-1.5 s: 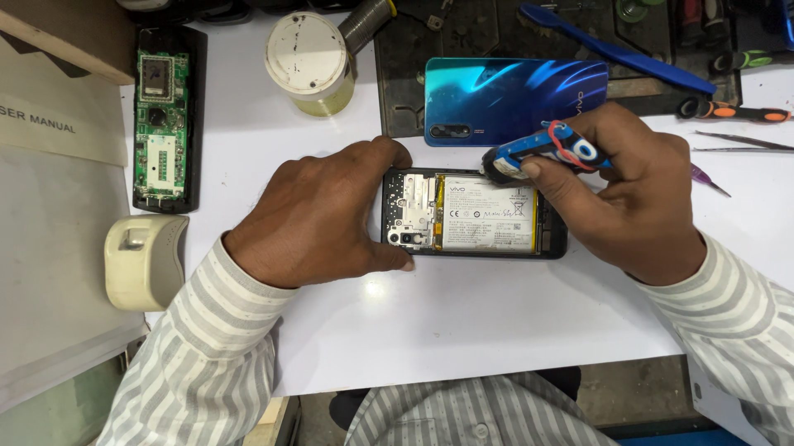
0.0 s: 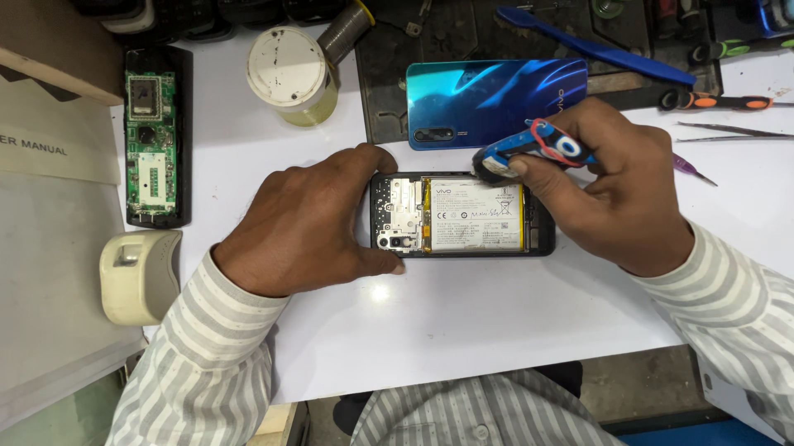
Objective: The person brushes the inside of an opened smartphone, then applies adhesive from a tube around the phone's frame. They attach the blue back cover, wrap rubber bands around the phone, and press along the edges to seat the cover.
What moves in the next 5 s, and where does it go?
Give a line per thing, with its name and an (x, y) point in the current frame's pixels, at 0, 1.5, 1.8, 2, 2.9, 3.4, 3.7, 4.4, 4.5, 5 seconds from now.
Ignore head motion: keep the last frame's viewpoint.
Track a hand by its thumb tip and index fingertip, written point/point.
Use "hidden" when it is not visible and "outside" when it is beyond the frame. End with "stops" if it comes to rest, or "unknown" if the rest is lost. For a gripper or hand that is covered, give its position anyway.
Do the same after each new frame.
blue T-7000 adhesive tube: (533, 147) (595, 148) (619, 146) (628, 149) (632, 185) (630, 208) (630, 230) (601, 240) (605, 239) (592, 235)
right hand: (521, 166)/(547, 150) (582, 160)/(613, 149) (605, 158)/(638, 154) (616, 161)/(645, 154) (613, 196)/(653, 190) (617, 218)/(650, 208) (620, 244)/(644, 228) (590, 254)/(609, 238) (595, 250)/(609, 232) (579, 248)/(595, 232)

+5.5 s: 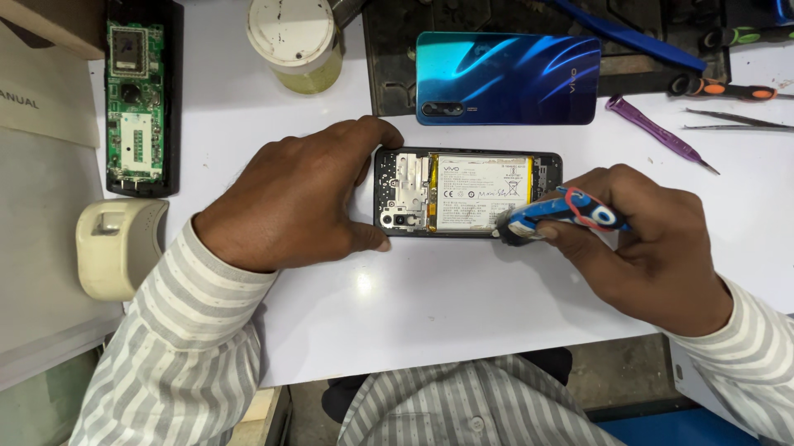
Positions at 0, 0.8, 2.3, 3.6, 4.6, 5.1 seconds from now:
blue T-7000 adhesive tube: (560, 214) (567, 214) (541, 212) (515, 207) (453, 203) (437, 202)
right hand: (552, 232)/(573, 219) (556, 231)/(580, 219) (526, 230)/(541, 214) (498, 226)/(511, 208) (432, 226)/(451, 195) (422, 226)/(440, 197)

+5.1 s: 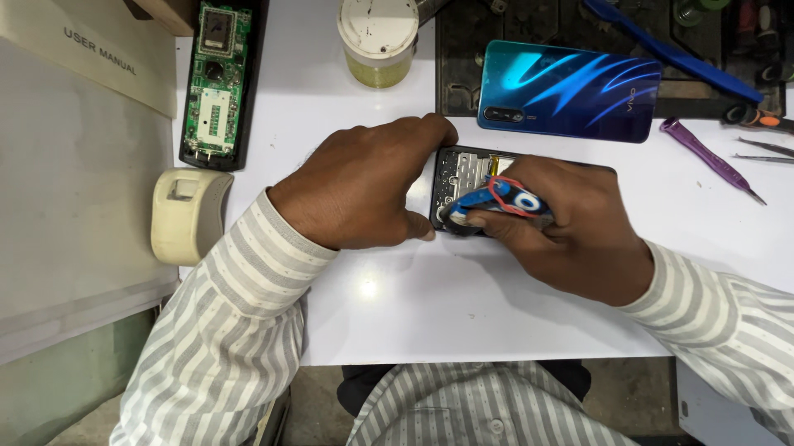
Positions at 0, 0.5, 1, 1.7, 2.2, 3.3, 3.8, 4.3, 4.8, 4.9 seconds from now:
blue T-7000 adhesive tube: (493, 202) (486, 189) (494, 160) (502, 136) (504, 121) (527, 111) (510, 110) (541, 115) (529, 114) (524, 113)
left hand: (425, 237)/(446, 142) (425, 236)/(442, 140) (426, 235)/(441, 138) (427, 238)/(429, 131) (428, 237)/(425, 132) (429, 237)/(423, 137) (428, 236)/(421, 137) (426, 237)/(428, 131) stops
right hand: (475, 224)/(496, 198) (470, 208)/(486, 189) (474, 181)/(502, 175) (479, 150)/(495, 147) (483, 133)/(499, 131) (506, 120)/(512, 114) (492, 120)/(509, 117) (523, 125)/(537, 119) (511, 125)/(530, 120) (509, 126)/(530, 118)

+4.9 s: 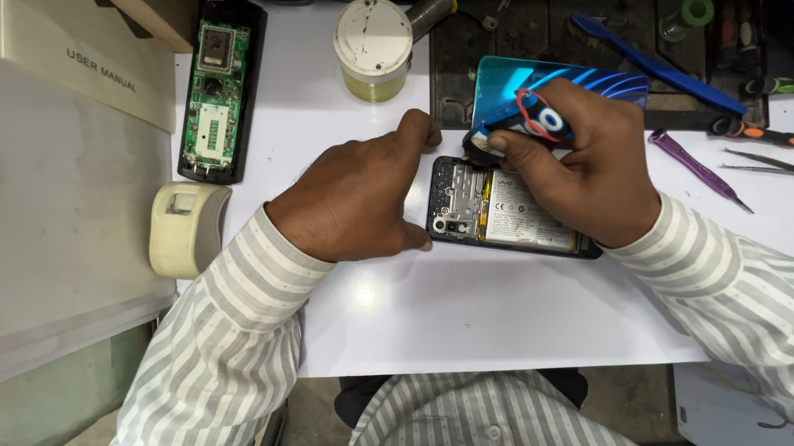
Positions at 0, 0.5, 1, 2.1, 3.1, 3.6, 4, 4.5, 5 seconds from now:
blue T-7000 adhesive tube: (516, 126) (578, 139) (550, 134) (670, 117) (704, 188) (657, 243) (657, 264) (662, 257) (713, 264)
left hand: (425, 246)/(425, 142) (421, 251)/(428, 147) (423, 250)/(428, 149) (413, 204)/(454, 132) (423, 160)/(473, 123) (447, 179)/(464, 126) (488, 215)/(500, 170) (438, 169)/(492, 138) (479, 158)/(468, 173)
right hand: (502, 139)/(522, 131) (558, 147)/(574, 138) (531, 143)/(544, 131) (700, 104)/(655, 133) (713, 197)/(692, 196) (649, 255)/(665, 246) (652, 270)/(665, 259) (660, 269)/(675, 261) (716, 287)/(699, 255)

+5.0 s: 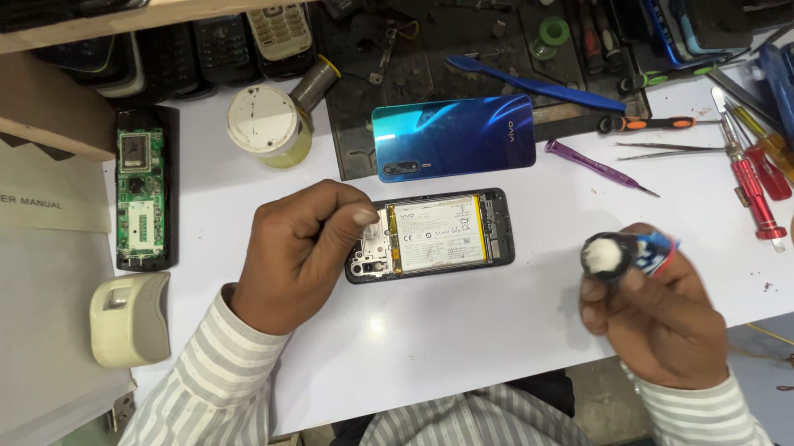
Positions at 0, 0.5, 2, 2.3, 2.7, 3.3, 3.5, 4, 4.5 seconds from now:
blue T-7000 adhesive tube: (627, 254) (591, 278) (529, 272) stops
small white tube cap: hidden (351, 217) (429, 257) stops
left hand: (365, 209)/(370, 219) (334, 221)/(366, 223) (419, 267)/(426, 251) stops
right hand: (634, 275)/(615, 247) (643, 249)/(574, 256) (565, 272)/(524, 247) (568, 273)/(527, 245) (564, 272)/(524, 246) (556, 271)/(524, 245) (563, 270)/(525, 245) stops

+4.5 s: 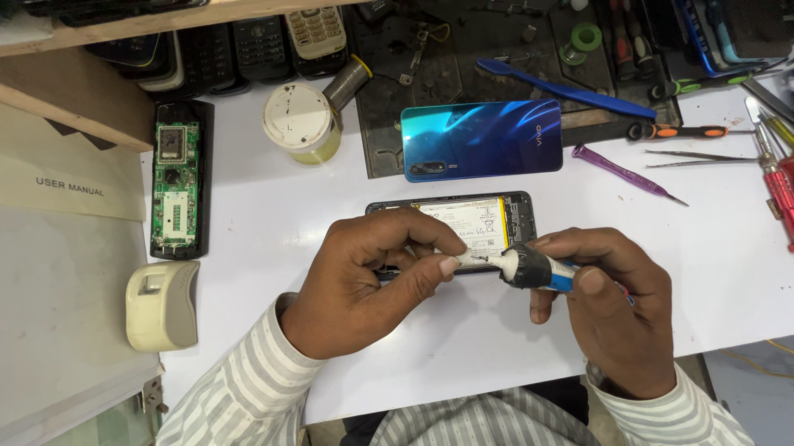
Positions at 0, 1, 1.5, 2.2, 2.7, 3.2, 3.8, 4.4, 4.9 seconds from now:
blue T-7000 adhesive tube: (557, 274) (558, 274) (557, 275) (538, 283) (533, 288) (535, 289) (531, 265) (527, 270) (556, 262)
small white tube cap: (460, 260) (461, 261) (461, 262) (470, 272) (467, 270) (471, 278) (460, 262) (465, 267) (480, 260)
left hand: (446, 267)/(455, 255) (443, 267)/(455, 252) (443, 267)/(455, 254) (454, 277)/(466, 264) (457, 276)/(454, 270) (460, 281)/(453, 279) (446, 264)/(443, 263) (459, 272)/(449, 284) (457, 264)/(450, 245)
right hand: (593, 273)/(553, 247) (591, 275)/(552, 249) (591, 278)/(552, 249) (556, 289)/(530, 258) (550, 304)/(528, 263) (569, 305)/(519, 263) (577, 265)/(561, 264) (597, 247)/(567, 256) (623, 222)/(588, 241)

